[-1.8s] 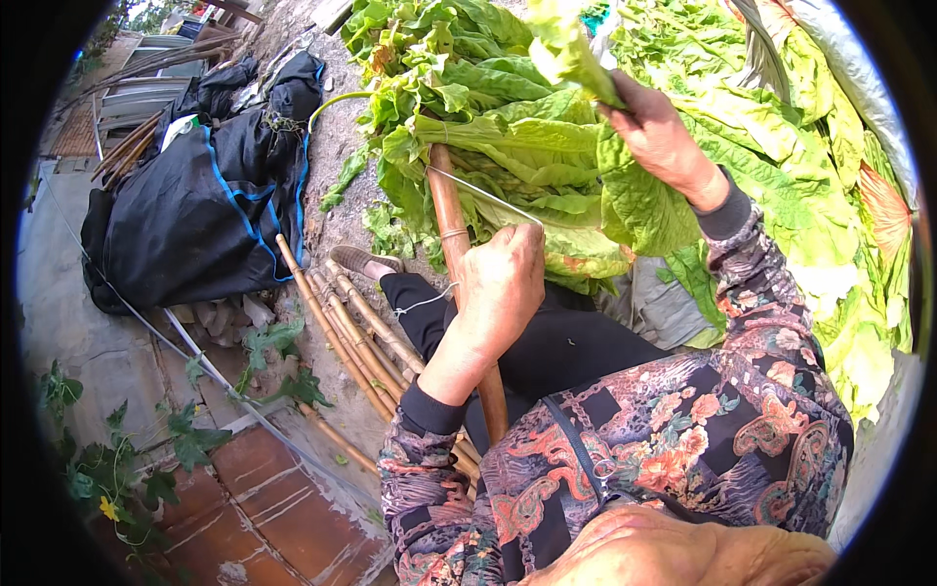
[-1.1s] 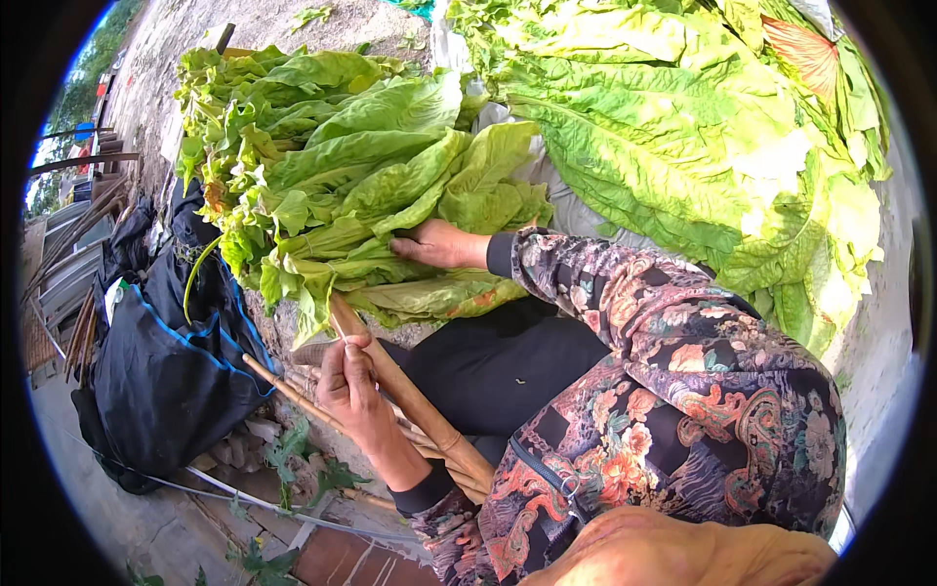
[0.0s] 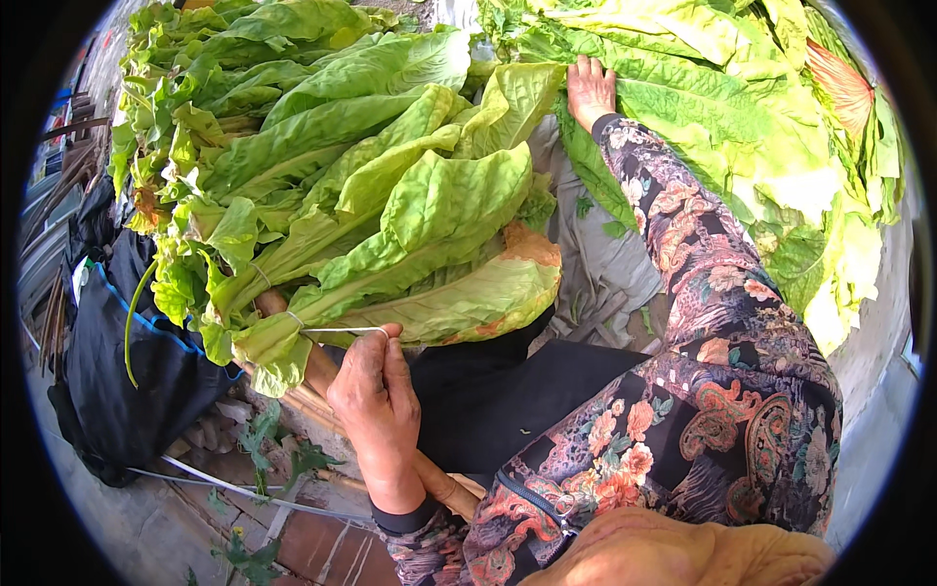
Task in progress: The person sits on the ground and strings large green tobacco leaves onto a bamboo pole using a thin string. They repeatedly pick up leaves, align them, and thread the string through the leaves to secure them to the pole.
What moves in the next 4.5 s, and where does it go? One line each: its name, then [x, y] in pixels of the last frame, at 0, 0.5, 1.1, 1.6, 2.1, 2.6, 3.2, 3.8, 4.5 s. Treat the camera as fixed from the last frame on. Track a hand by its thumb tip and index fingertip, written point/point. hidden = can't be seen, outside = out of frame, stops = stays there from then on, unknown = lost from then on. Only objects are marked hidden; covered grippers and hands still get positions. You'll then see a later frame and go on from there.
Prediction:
thin white string: [344, 330] [333, 288] [320, 275] [336, 328] [343, 275] [298, 312] [305, 299] [317, 271] [312, 266]
bunch of green tobacco leaves: [666, 129] [638, 277] [440, 519] [438, 343] [439, 334] [407, 342] [402, 261] [431, 277] [431, 277]
left hand: [390, 345]/[389, 334] [433, 315]/[384, 265] [372, 261]/[373, 245] [353, 361]/[347, 351] [368, 270]/[373, 266] [303, 313]/[310, 299] [339, 326]/[324, 300] [356, 301]/[339, 271] [356, 287]/[334, 261]
right hand: [580, 82]/[575, 68] [620, 172]/[619, 150] [455, 266]/[400, 231] [385, 262]/[375, 250] [413, 261]/[391, 246] [380, 307]/[364, 300] [294, 219]/[276, 229] [641, 152]/[655, 96] [688, 154]/[681, 134]

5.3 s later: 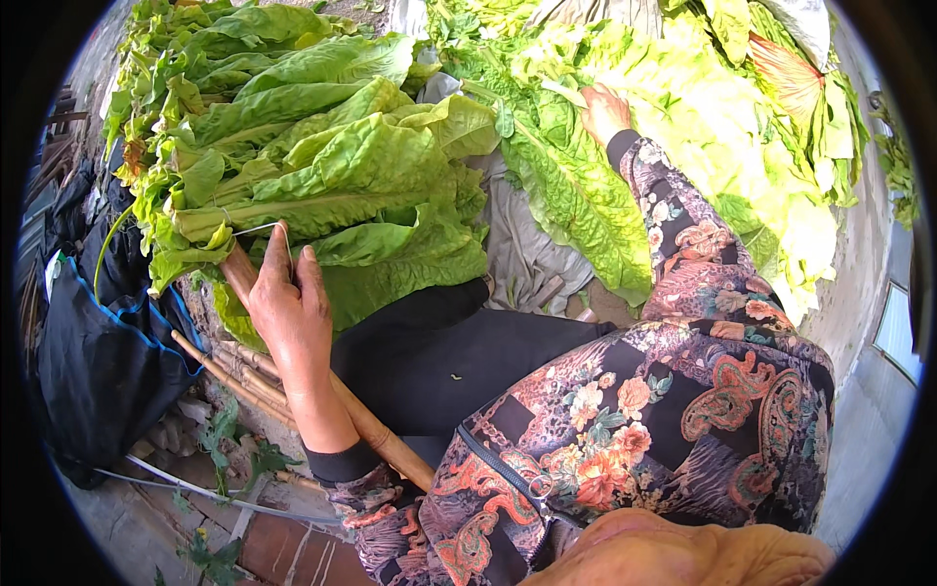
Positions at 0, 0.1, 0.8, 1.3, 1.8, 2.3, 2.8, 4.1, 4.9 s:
thin white string: [256, 229] [256, 229] [260, 224] [269, 213] [253, 229] [209, 240] [222, 272] [283, 290] [288, 278]
bunch of pale green tobacco leaves: [622, 154] [622, 151] [581, 199] [431, 355] [387, 394] [262, 122] [251, 174] [284, 238] [284, 238]
bunch of green tobacco leaves: hidden hidden hidden hidden hidden hidden hidden [612, 163] [582, 162]
left hand: [301, 251]/[276, 224] [305, 253]/[280, 229] [325, 243]/[289, 222] [334, 220]/[311, 189] [325, 248]/[286, 200] [195, 239]/[196, 233] [217, 280]/[216, 272] [316, 317]/[308, 300] [327, 299]/[315, 287]
right hand: [587, 109]/[584, 98] [591, 98]/[592, 84] [547, 149]/[545, 129] [434, 255]/[401, 237] [380, 275]/[357, 261] [275, 171]/[259, 182] [291, 211]/[268, 218] [620, 84]/[631, 75] [568, 104]/[573, 87]

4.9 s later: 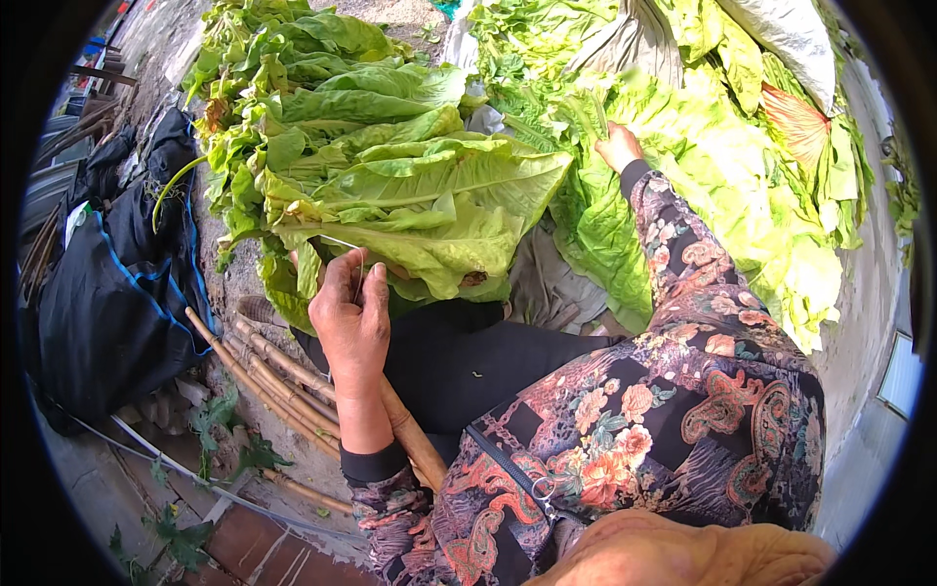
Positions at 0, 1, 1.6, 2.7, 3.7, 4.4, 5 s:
bamboo pole strung with tobacco leaves: [305, 264] [305, 264] [305, 264] [305, 264] [305, 264] [305, 264] [352, 220]
thin white string: [341, 243] [316, 258] [329, 272] [311, 243] [345, 506] [328, 302] [362, 292]
bunch of green tobacco leaves: [608, 198] [463, 287] [472, 248] [424, 248] hidden hidden hidden
left hand: [375, 268]/[364, 257] [386, 277]/[366, 237] [342, 313]/[341, 304] [329, 267]/[331, 259] outside [319, 490]/[308, 472] [416, 366]/[405, 357]
right hand: [599, 143]/[604, 129] [408, 292]/[375, 249] [415, 248]/[399, 236] [359, 227]/[349, 213] [307, 405]/[290, 394] [366, 413]/[349, 406] [367, 238]/[373, 199]

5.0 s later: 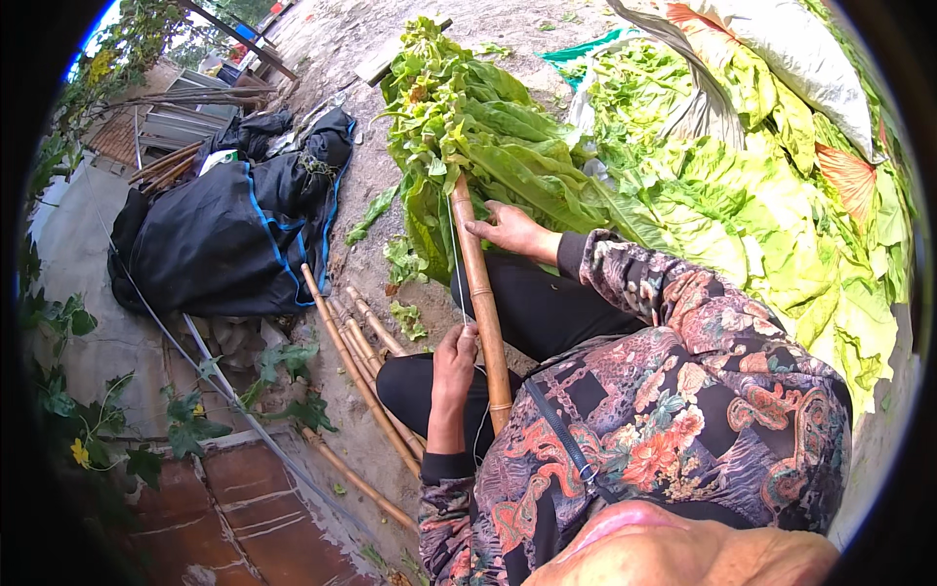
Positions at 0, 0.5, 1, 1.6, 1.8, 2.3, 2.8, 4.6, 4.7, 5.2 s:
bamboo pole strung with tobacco leaves: [464, 212] [461, 245] [426, 214] [420, 270] [418, 246] [421, 223] [442, 236] stops
thin white string: [457, 264] [484, 309] [433, 280] [419, 291] [417, 267] [433, 273] [461, 270] [428, 236] [440, 228] [394, 254]
bunch of green tobacco leaves: hidden hidden hidden hidden hidden [632, 268] [632, 268] [573, 310] [578, 257] [509, 202]
left hand: [478, 333]/[473, 329] [532, 368]/[502, 345] [465, 363]/[445, 336] [454, 429]/[431, 398] [460, 435]/[434, 408] [461, 333]/[445, 312] [492, 329]/[494, 322] [512, 271]/[493, 247] [509, 268]/[492, 247] [384, 280]/[390, 286]
right hand: [471, 229]/[482, 209] [440, 227]/[448, 220] [654, 271]/[655, 268] [692, 389]/[696, 395] [687, 372]/[691, 377] [723, 404]/[729, 410] [608, 218]/[611, 202] [556, 304]/[537, 256] [536, 221]/[523, 196] [453, 216]/[458, 213]

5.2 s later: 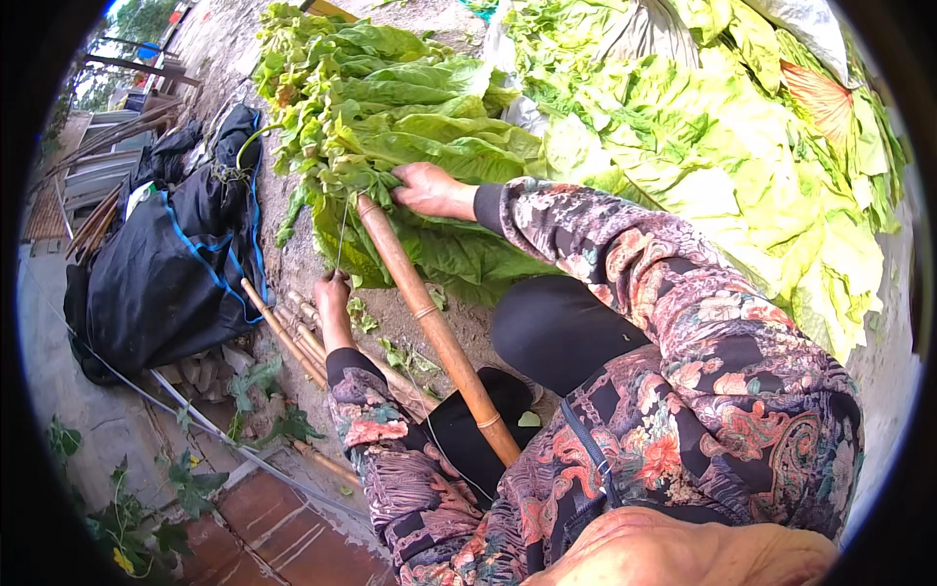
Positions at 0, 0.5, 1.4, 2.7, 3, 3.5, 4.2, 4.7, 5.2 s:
thin white string: [341, 237] [383, 242] [418, 226] [421, 203] [405, 219] [412, 230] [408, 262] [415, 221] [385, 198]
bunch of broad green tobacco leaves: hidden [640, 192] [646, 204] [555, 211] [529, 201] [553, 272] [556, 258] [491, 258] [465, 242]
left hand: [338, 267]/[345, 272] [403, 294]/[418, 300] [464, 260]/[476, 264] [495, 245]/[472, 202] [484, 264]/[440, 203] [475, 263]/[461, 239] [423, 321]/[431, 318] [413, 272]/[417, 275] [366, 185]/[370, 184]
right hand: [394, 194]/[399, 188] [608, 165]/[620, 151] [625, 136]/[632, 140] [517, 188]/[513, 190] [481, 164]/[489, 163] [543, 276]/[511, 235] [511, 264]/[505, 247] [441, 251]/[442, 241] [398, 197]/[400, 187]

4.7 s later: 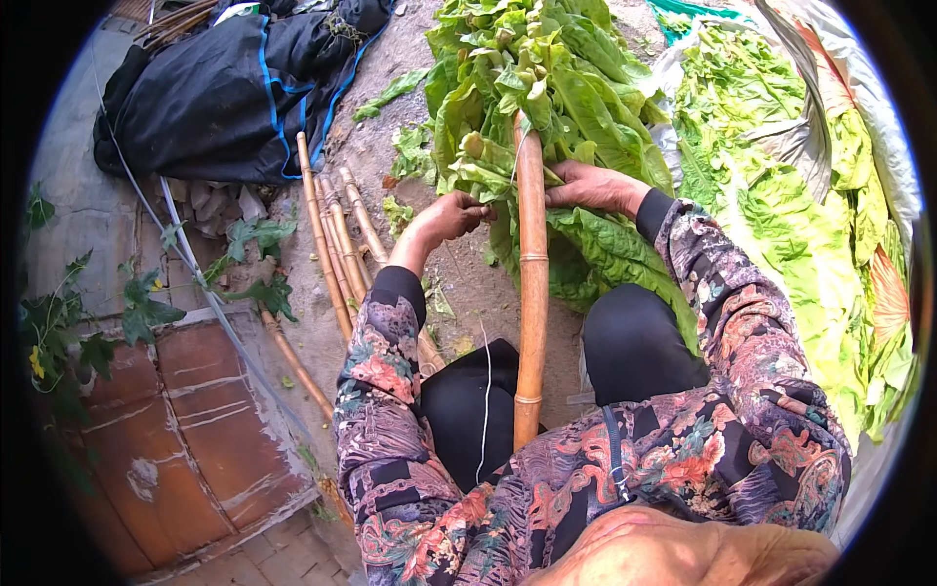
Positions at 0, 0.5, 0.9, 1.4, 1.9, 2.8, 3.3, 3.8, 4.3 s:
thin white string: [512, 161] [514, 120] [498, 96] [498, 91] [502, 91] [520, 105] [526, 111] [516, 107] [473, 100]
bunch of broad green tobacco leaves: [586, 234] [562, 206] [556, 238] stops
pair of light green tobacco leaves: hidden hidden [736, 238] [715, 271] [713, 273] [670, 150] [636, 153] [642, 172] [631, 130]
left hand: [485, 208]/[486, 214] [504, 95]/[504, 98] [517, 117]/[507, 101] [520, 117]/[505, 97] [528, 115]/[510, 90] [553, 136]/[544, 106] [552, 134]/[564, 134] [528, 141]/[509, 136] [462, 116]/[466, 116]
right hand: [539, 201]/[536, 194] [512, 129]/[518, 121] [587, 178]/[586, 161] [716, 208]/[723, 204] [722, 199]/[731, 199] [669, 62]/[666, 34] [576, 124]/[566, 115] [609, 131]/[600, 118] [540, 115]/[534, 101]

